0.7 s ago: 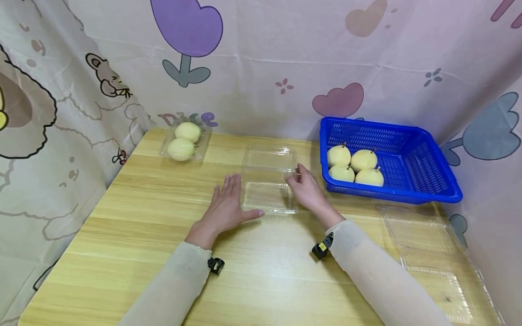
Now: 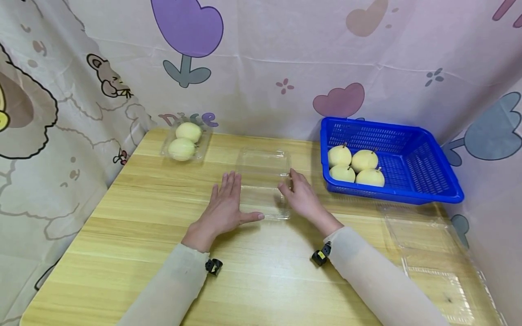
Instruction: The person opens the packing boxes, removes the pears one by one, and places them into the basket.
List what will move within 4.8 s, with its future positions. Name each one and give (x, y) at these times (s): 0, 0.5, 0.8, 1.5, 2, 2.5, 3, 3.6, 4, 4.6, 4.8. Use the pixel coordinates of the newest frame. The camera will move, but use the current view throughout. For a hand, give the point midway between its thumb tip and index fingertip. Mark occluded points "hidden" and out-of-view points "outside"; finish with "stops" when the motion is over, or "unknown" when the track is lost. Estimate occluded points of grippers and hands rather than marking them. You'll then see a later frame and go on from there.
empty clear plastic clamshell box: (263, 184) (259, 185) (256, 184) (243, 192) (228, 206) (204, 215) (193, 216) (145, 217) (122, 216) (117, 214) (117, 214)
left hand: (245, 195) (252, 196) (250, 197) (232, 205) (208, 222) (187, 224) (210, 219) (152, 221) (126, 218) (141, 193) (154, 178)
right hand: (281, 175) (275, 178) (280, 179) (311, 170) stops

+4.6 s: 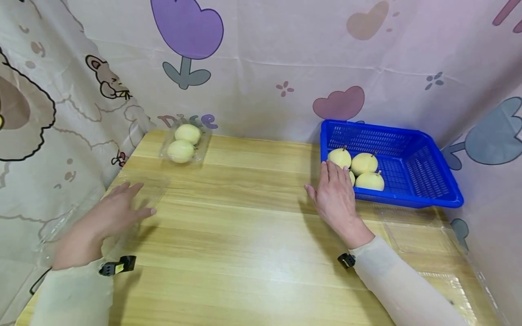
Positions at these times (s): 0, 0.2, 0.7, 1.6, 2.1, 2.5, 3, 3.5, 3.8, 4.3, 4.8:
clear plastic pear box: (184, 145) (184, 145) (184, 145) (185, 144) (192, 148) (202, 153) (221, 161) (245, 173) (254, 179) (257, 181) (258, 184)
yellow pear: (180, 151) (180, 151) (180, 151) (183, 151) (189, 155) (199, 159) (216, 168) (237, 179) (246, 184) (249, 186) (254, 193)
left hand: (139, 196) (152, 181) (173, 158) (188, 153) (192, 159) (201, 166) (217, 176) (235, 188) (240, 192) (243, 196) (253, 206)
right hand: (312, 174) (311, 174) (311, 175) (311, 174) (308, 173) (297, 172) (281, 174) (273, 166) (273, 165) (273, 172) (268, 173)

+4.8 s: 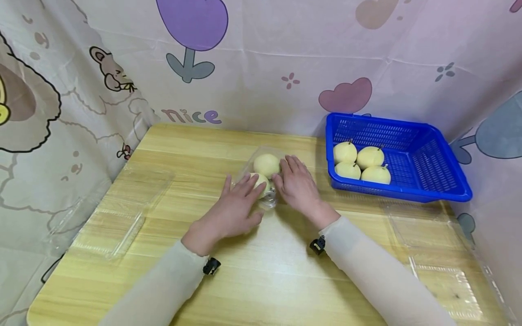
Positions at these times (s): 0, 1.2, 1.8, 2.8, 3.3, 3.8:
clear plastic pear box: (263, 177) (270, 180) (273, 181) (276, 187) (274, 192) (270, 191)
yellow pear: (259, 186) (264, 191) (280, 189) (287, 192) stops
left hand: (258, 199) (257, 166) (253, 183) (263, 198) (261, 203) (252, 202)
right hand: (273, 166) (265, 196) (278, 182) (279, 183) (280, 188) (276, 188)

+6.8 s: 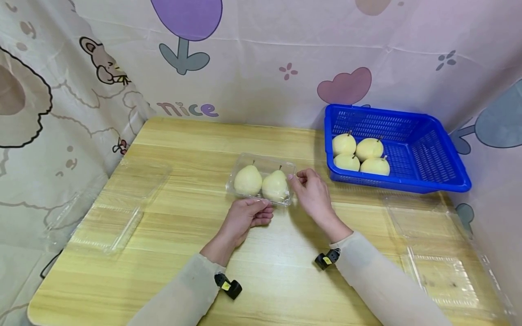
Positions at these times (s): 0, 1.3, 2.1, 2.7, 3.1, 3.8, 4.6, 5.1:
right hand: (289, 177) (282, 187) (282, 187) (283, 187) (283, 188) (285, 183) (284, 176) (287, 166)

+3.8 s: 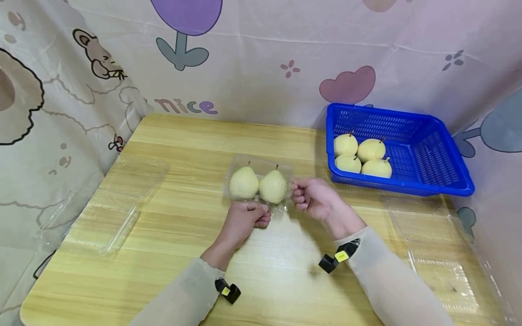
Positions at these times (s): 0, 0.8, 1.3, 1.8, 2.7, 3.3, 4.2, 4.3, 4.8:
left hand: (264, 211) (263, 209) (263, 209) (264, 210) (268, 212) (266, 213) (234, 171) (236, 173) (241, 179)
right hand: (284, 184) (284, 178) (287, 168) (293, 161) (297, 151) (296, 155) (289, 163) (286, 165) (276, 182)

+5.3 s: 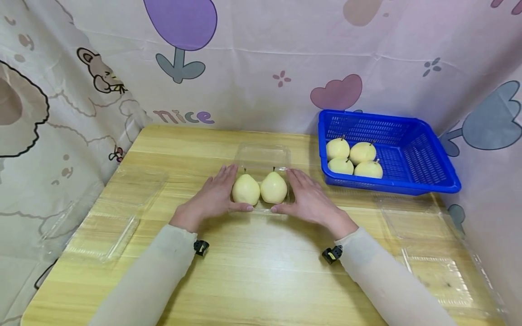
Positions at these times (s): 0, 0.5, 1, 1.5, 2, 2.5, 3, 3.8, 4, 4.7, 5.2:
yellow pear: (273, 188) (275, 190) (276, 189) (276, 190) (276, 192) (276, 192) (275, 190) (276, 184) (276, 183) (295, 172) (331, 157)
right hand: (274, 188) (277, 190) (280, 177) (274, 182) (272, 187) (270, 191) (271, 189) (273, 188) (273, 187) (293, 175) (328, 160)

